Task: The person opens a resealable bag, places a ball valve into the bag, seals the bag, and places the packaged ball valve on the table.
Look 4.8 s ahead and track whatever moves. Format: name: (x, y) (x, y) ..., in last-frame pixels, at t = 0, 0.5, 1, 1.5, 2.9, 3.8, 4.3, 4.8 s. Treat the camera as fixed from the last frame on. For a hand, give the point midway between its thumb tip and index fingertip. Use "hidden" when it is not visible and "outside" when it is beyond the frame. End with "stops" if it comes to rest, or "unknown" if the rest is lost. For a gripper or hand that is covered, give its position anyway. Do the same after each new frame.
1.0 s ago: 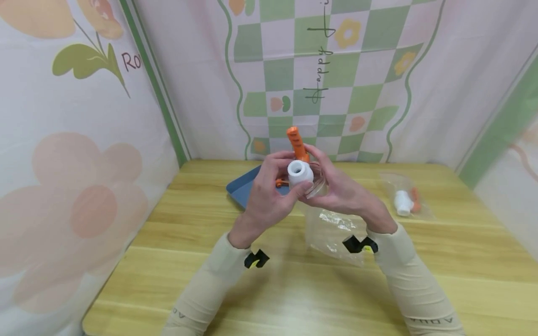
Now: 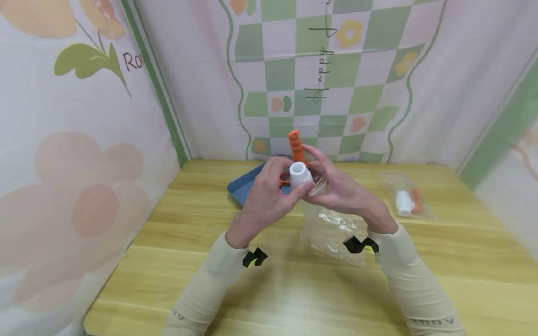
white ball valve with orange handle: (300, 171) (304, 171) (303, 172) (305, 175) (311, 171) (305, 164) (296, 173) (293, 174)
clear resealable plastic bag: (314, 201) (312, 201) (311, 203) (307, 204) (300, 205) (298, 202) (295, 204) (287, 209)
left hand: (315, 178) (316, 173) (316, 175) (318, 181) (302, 178) (296, 173) (294, 170) (290, 169)
right hand: (312, 173) (314, 171) (312, 173) (309, 175) (316, 166) (332, 163) (320, 166) (315, 169)

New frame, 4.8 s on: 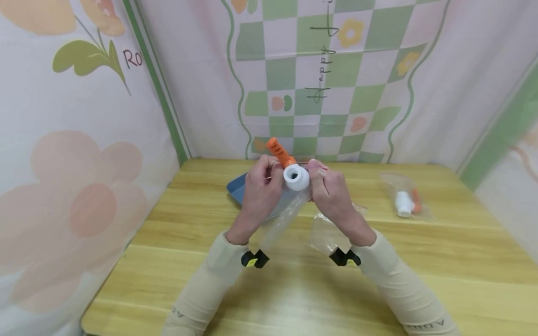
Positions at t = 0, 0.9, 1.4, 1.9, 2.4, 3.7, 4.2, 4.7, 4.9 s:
white ball valve with orange handle: (293, 174) (295, 175) (295, 176) (296, 177) (298, 177) (292, 189) (297, 189) (295, 183) (289, 178)
clear resealable plastic bag: (288, 209) (286, 213) (284, 214) (283, 217) (285, 219) (281, 235) (286, 236) (285, 229) (281, 224)
left hand: (291, 169) (293, 170) (293, 171) (291, 176) (288, 177) (280, 187) (285, 183) (282, 178) (277, 176)
right hand: (316, 169) (316, 168) (315, 168) (315, 167) (317, 165) (306, 180) (310, 186) (311, 174) (312, 171)

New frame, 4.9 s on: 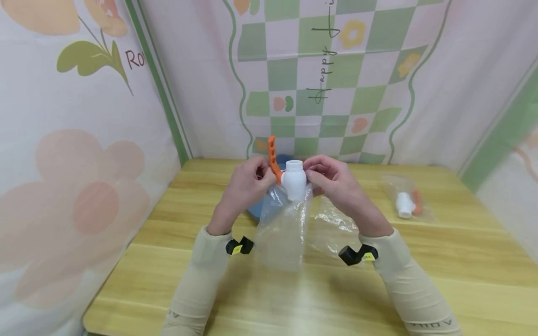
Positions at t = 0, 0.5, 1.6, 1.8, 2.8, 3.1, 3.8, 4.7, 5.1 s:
white ball valve with orange handle: (291, 178) (285, 182) (300, 194) (300, 197) (322, 242) (305, 238) (295, 235) (326, 256) (322, 249)
clear resealable plastic bag: (282, 225) (273, 221) (285, 230) (288, 233) (317, 224) (307, 222) (298, 220) (319, 231) (315, 227)
left hand: (279, 176) (279, 174) (285, 172) (284, 175) (298, 202) (294, 200) (293, 198) (300, 193) (298, 201)
right hand: (314, 172) (310, 195) (331, 194) (334, 191) (346, 191) (342, 196) (339, 218) (342, 219) (347, 219)

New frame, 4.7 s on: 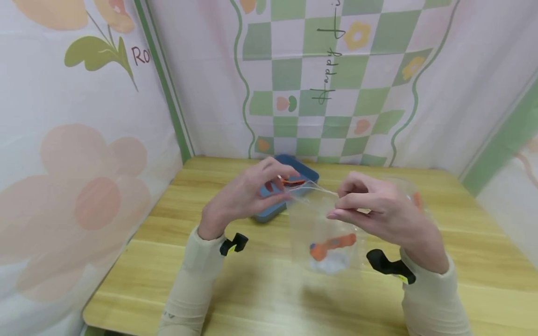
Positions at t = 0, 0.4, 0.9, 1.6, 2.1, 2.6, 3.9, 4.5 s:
white ball valve with orange handle: (329, 255) (325, 248) (316, 239) (285, 239) (307, 242) (311, 241) (305, 248) (306, 248)
clear resealable plastic bag: (322, 231) (319, 227) (313, 220) (295, 217) (309, 226) (311, 227) (307, 232) (308, 231)
left hand: (303, 192) (302, 200) (299, 191) (300, 179) (320, 193) (323, 197) (325, 202) (323, 203)
right hand: (346, 219) (351, 218) (354, 209) (350, 191) (325, 204) stops

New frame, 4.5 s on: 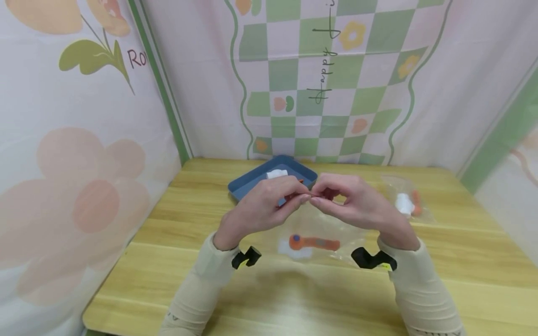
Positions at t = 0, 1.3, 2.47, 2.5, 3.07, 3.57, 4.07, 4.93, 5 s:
white ball valve with orange handle: (302, 245) (301, 243) (295, 242) (295, 242) (291, 237) (288, 234) (283, 233) (275, 228) (275, 227)
clear resealable plastic bag: (304, 229) (304, 227) (298, 224) (298, 224) (294, 221) (292, 218) (288, 215) (282, 208) (282, 208)
left hand: (319, 201) (317, 200) (309, 192) (309, 192) (302, 189) (295, 186) (290, 182) (277, 174) (276, 173)

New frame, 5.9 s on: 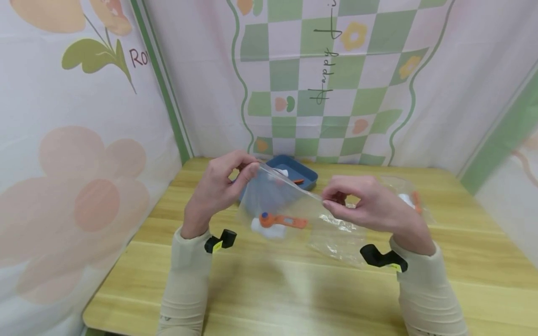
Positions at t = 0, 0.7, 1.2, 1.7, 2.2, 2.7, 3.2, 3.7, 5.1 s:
white ball valve with orange handle: (273, 225) (272, 224) (274, 223) (272, 218) (290, 213) (331, 199) (351, 194) (367, 193) (364, 198)
clear resealable plastic bag: (280, 205) (279, 204) (282, 201) (279, 194) (287, 193) (321, 179) (342, 176) (360, 179) (356, 188)
left hand: (270, 170) (268, 168) (270, 166) (276, 160) (283, 160) (300, 163) (335, 183) (336, 214) (335, 222)
right hand: (336, 208) (339, 207) (347, 195) (330, 197) (325, 189) (348, 168) (370, 161) (384, 166) (387, 176)

